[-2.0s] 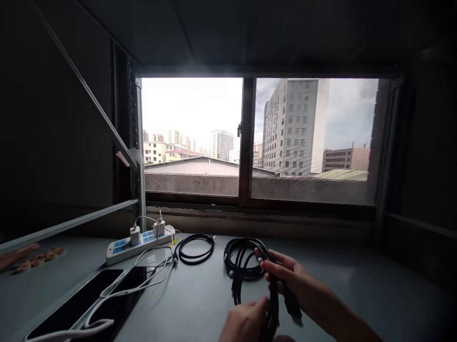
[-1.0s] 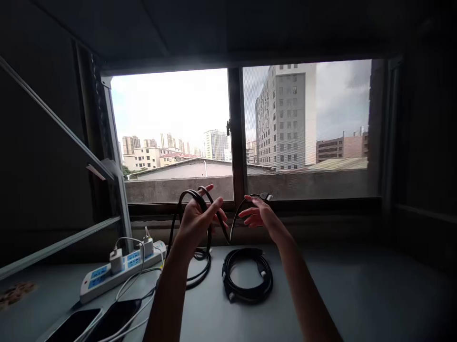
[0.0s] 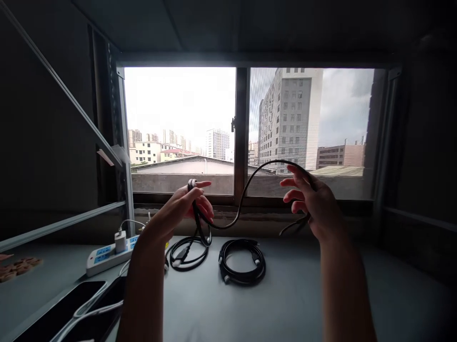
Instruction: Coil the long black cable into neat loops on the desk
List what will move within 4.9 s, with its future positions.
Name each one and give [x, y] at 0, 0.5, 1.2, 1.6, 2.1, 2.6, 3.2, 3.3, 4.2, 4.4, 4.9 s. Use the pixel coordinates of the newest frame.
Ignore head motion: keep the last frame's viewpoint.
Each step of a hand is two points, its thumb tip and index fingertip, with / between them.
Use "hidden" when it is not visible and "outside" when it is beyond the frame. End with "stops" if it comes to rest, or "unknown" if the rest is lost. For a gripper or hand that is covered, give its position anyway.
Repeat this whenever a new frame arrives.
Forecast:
long black HDMI cable: [232, 217] [238, 210] [244, 200] [243, 211] [248, 194] [231, 194] [250, 198] [256, 201] [266, 214] [261, 218] [268, 205]
left hand: [208, 189]/[216, 194] [204, 176]/[208, 184] [182, 166]/[192, 192] [216, 180]/[224, 201] [195, 166]/[198, 204] [218, 175]/[221, 215] [279, 213]/[266, 254] [280, 212]/[275, 246] [238, 185]/[240, 206] [229, 181]/[223, 209] [255, 202]/[249, 216]
right hand: [291, 173]/[285, 168] [307, 173]/[302, 167] [317, 173]/[312, 169] [289, 175]/[283, 181] [297, 174]/[292, 176] [247, 179]/[240, 177] [259, 190]/[255, 182] [264, 191]/[260, 181] [277, 203]/[270, 209] [274, 196]/[264, 196] [262, 189]/[290, 215]

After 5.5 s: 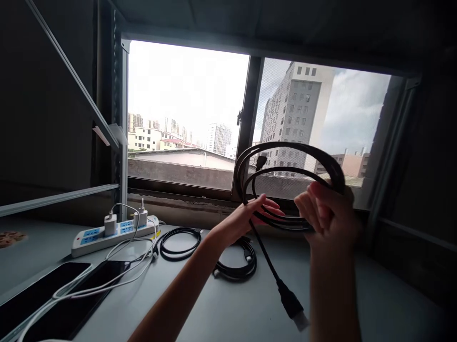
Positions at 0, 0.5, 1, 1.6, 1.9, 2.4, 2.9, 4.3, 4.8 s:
long black HDMI cable: [287, 186] [245, 179] [251, 190] [254, 193] [261, 196] [248, 208] [235, 201] [251, 209] [253, 210]
left hand: [266, 193]/[280, 211] [222, 162]/[218, 188] [234, 170]/[230, 190] [233, 159]/[237, 184] [228, 158]/[240, 167] [244, 171]/[236, 206] [206, 157]/[210, 195] [244, 183]/[233, 200] [249, 186]/[236, 202]
right hand: [307, 182]/[326, 219] [254, 178]/[295, 146] [267, 175]/[277, 146] [278, 171]/[277, 157] [270, 174]/[274, 161] [251, 184]/[256, 175] [230, 193]/[251, 206] [255, 190]/[262, 204] [257, 188]/[265, 201]

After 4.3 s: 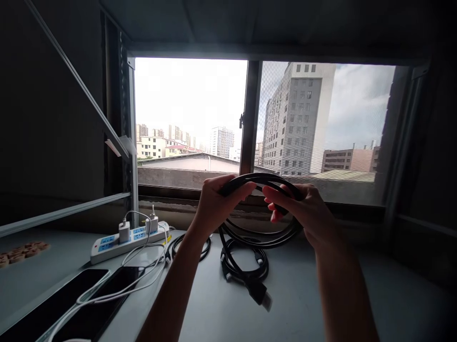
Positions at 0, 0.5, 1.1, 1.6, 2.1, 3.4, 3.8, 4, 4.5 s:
long black HDMI cable: [260, 210] [262, 211] [253, 209] [253, 207] [244, 208] [247, 253] [246, 257] stops
left hand: [251, 185]/[241, 202] [257, 188]/[244, 204] [250, 179]/[237, 198] [244, 174]/[232, 194] [234, 173]/[233, 192] [238, 238]/[233, 233] [250, 255]/[239, 232] [248, 254]/[239, 233] [244, 252]/[241, 233]
right hand: [262, 191]/[271, 205] [264, 189]/[273, 202] [259, 189]/[263, 196] [263, 183]/[267, 199] [255, 194]/[256, 168] [260, 249]/[260, 242] [248, 230]/[247, 222] [246, 235]/[245, 229] [243, 242]/[240, 233]

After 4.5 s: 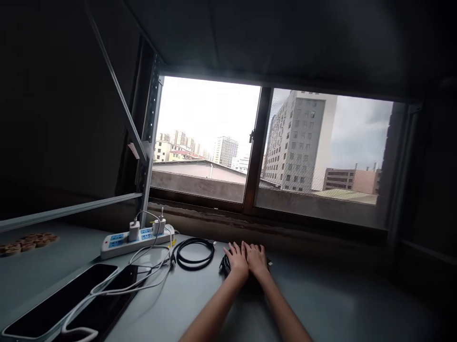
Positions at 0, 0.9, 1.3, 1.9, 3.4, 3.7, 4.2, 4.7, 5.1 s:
left hand: [246, 262]/[244, 243] [244, 255]/[242, 243] [245, 254]/[243, 243] [247, 251]/[243, 242] [218, 258]/[213, 261] [219, 258]/[215, 259] [221, 262]/[216, 263] stops
right hand: [246, 251]/[244, 242] [249, 249]/[244, 245] [250, 249]/[244, 245] [255, 250]/[251, 246] [270, 256]/[270, 263] [271, 259]/[271, 263] [279, 265]/[278, 268] stops

